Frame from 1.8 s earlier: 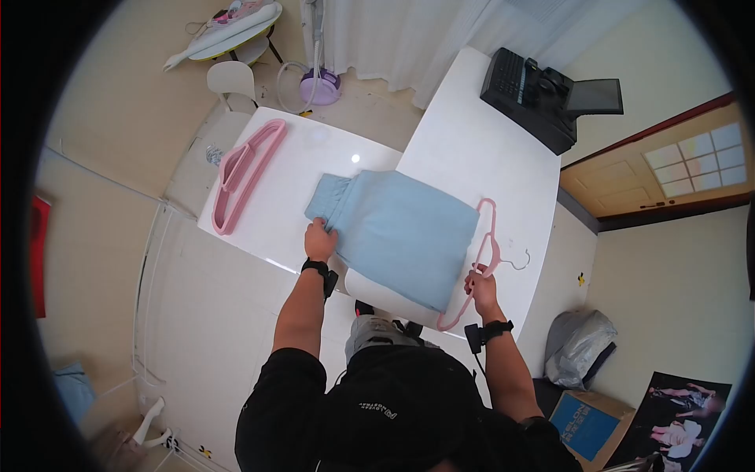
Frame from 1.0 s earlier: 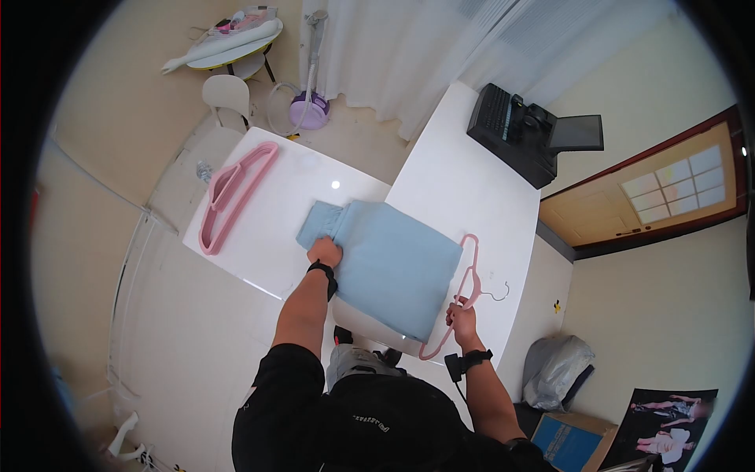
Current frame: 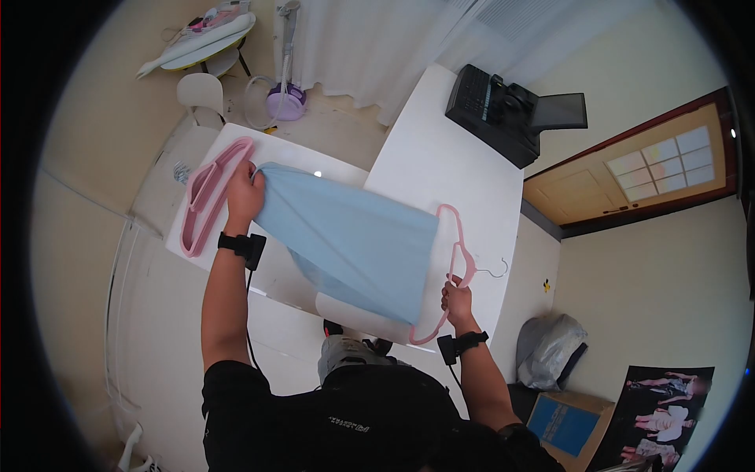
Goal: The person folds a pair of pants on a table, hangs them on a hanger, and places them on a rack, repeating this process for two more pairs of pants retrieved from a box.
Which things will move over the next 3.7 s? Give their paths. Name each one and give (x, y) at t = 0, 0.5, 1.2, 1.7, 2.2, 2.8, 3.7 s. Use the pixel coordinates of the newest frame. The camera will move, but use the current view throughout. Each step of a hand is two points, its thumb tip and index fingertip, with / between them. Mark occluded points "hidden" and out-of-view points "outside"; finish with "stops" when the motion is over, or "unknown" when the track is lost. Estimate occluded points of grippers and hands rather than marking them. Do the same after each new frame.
light blue pants: (356, 245) (353, 250) (365, 262) (365, 264) (377, 265) (400, 315) outside
pink plastic hanger: (454, 269) (453, 272) (454, 277) (458, 275) (466, 272) (539, 319) hidden
left hand: (257, 172)/(253, 170) (268, 210)/(263, 208) (295, 225)/(288, 222) (289, 232)/(282, 230) (314, 249)/(303, 246) (280, 291)/(272, 297) (260, 452)/(264, 447)
right hand: (446, 283)/(446, 275) (446, 284)/(445, 276) (447, 292)/(445, 283) (454, 291)/(451, 281) (461, 290)/(457, 278) (539, 348)/(523, 323) unknown

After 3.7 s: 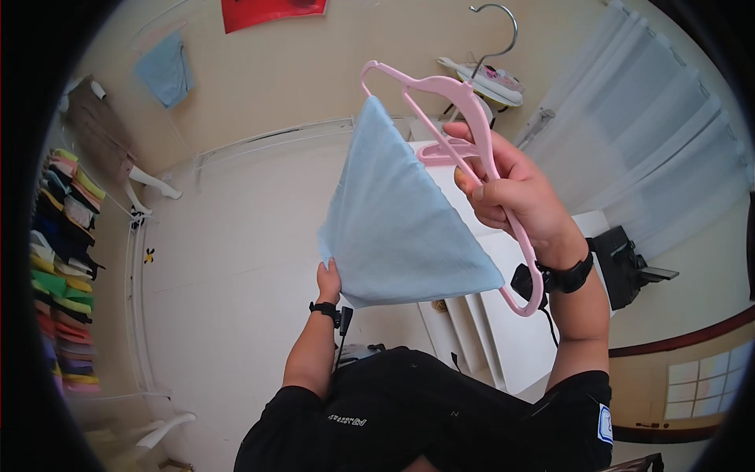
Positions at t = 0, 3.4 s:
light blue pants: (395, 224) (160, 48)
pink plastic hanger: (454, 153) (159, 34)
left hand: (332, 258)/(334, 263) (149, 187)/(153, 188)
right hand: (477, 188)/(449, 132) (158, 30)/(163, 27)

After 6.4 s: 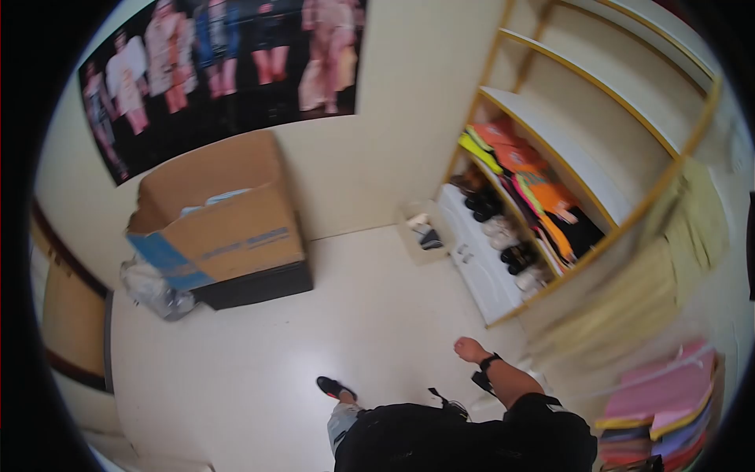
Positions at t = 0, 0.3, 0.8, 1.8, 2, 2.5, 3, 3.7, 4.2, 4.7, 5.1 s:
light blue pants: hidden (184, 211) (184, 211) (200, 253) (202, 251) (161, 207) (150, 263) (137, 353) (144, 434) (110, 440) (100, 437)

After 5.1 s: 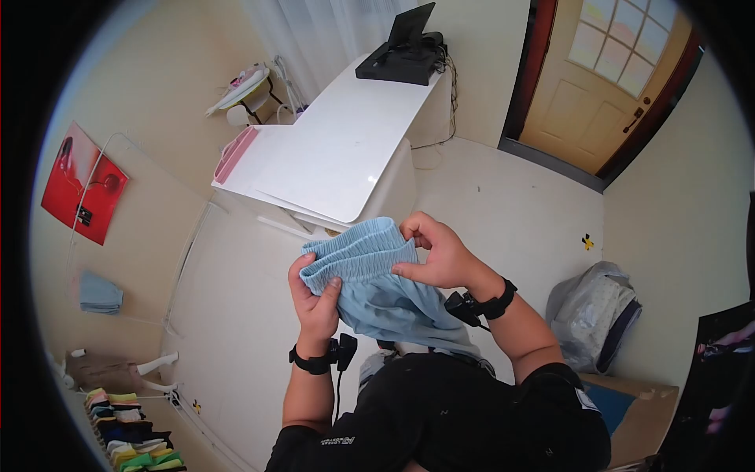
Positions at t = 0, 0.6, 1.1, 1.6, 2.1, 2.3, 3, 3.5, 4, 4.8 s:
light blue pants: (380, 295) (298, 219) (285, 207) (326, 206) (376, 183) (391, 178) (432, 128) (402, 132) (331, 172) (327, 124)
left hand: (335, 279)/(309, 254) (236, 202)/(235, 194) (217, 185)/(218, 180) (262, 168)/(256, 165) (339, 125)/(334, 103) (363, 122)/(353, 99) (410, 38)/(415, 48) (360, 14)/(371, 17) (253, 93)/(258, 93) (240, 116)/(243, 113)
right hand: (398, 271)/(397, 236) (282, 199)/(283, 198) (266, 181)/(261, 175) (301, 156)/(306, 144) (378, 113)/(375, 100) (400, 105)/(398, 92) (457, 211)/(454, 218) (439, 226)/(433, 229) (461, 227)/(461, 231) (451, 135)/(459, 132)

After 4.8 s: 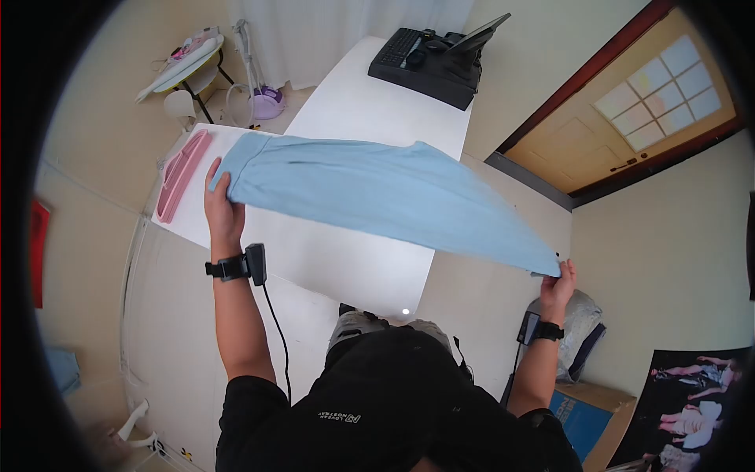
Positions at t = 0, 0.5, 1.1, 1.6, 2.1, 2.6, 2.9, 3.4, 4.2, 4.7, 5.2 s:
light blue pants: (383, 192) (349, 220) (355, 220) (372, 232) (345, 227) (345, 227) (345, 227) (345, 227) (345, 227) (349, 219) (351, 211)
pink plastic hanger: (182, 173) (182, 173) (182, 173) (182, 173) (182, 173) (182, 173) (180, 171) (177, 171) (290, 185) (357, 197) (356, 199)
left hand: (225, 176)/(224, 160) (237, 243)/(240, 246) (300, 255)/(285, 235) (300, 259)/(282, 238) (286, 251)/(274, 236) (156, 217)/(157, 221) (153, 202)/(153, 203) (149, 195)/(150, 197) (283, 242)/(281, 235) (364, 256)/(364, 252) (365, 251)/(361, 249)
right hand: (560, 263)/(564, 258) (425, 277)/(418, 278) (437, 253)/(426, 250) (481, 264)/(483, 262) (469, 278)/(466, 280) (430, 318)/(431, 321) (424, 306)/(428, 313) (423, 304)/(427, 310) (441, 283)/(429, 292) (435, 257)/(421, 257) (441, 198)/(442, 194)

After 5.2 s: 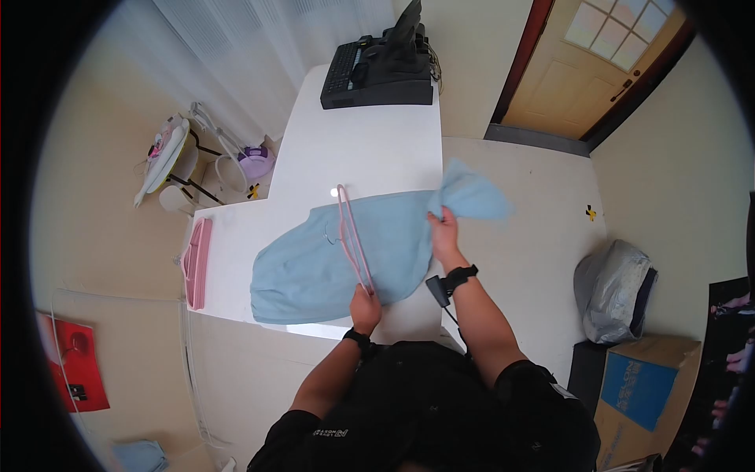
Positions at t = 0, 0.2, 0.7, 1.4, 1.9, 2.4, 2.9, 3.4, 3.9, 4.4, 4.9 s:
light blue pants: (354, 253) (339, 255) (328, 259) (328, 260) (327, 260) (325, 262) (325, 264) (326, 260) (323, 271) (316, 276) (316, 277)
pink plastic hanger: (353, 241) (357, 260) (364, 250) (371, 260) (368, 251) (387, 232) (378, 242) (386, 224) (389, 231) stops
left hand: (372, 293)/(368, 292) (371, 294)/(365, 290) (378, 297)/(365, 281) (359, 270)/(348, 251) (352, 261)/(351, 254) (341, 267)/(343, 260) (346, 264)/(347, 247) (262, 272)/(265, 265) (257, 309)/(254, 312) (242, 324)/(242, 321) (244, 307)/(243, 306)
right hand: (429, 217)/(428, 211) (369, 253)/(368, 247) (352, 270)/(350, 262) (349, 260)/(352, 256) (345, 245)/(354, 242) (373, 237)/(379, 229) (362, 246)/(366, 238) (375, 237)/(377, 225) (368, 245)/(369, 233) (363, 245)/(366, 234) (361, 250)/(366, 237)

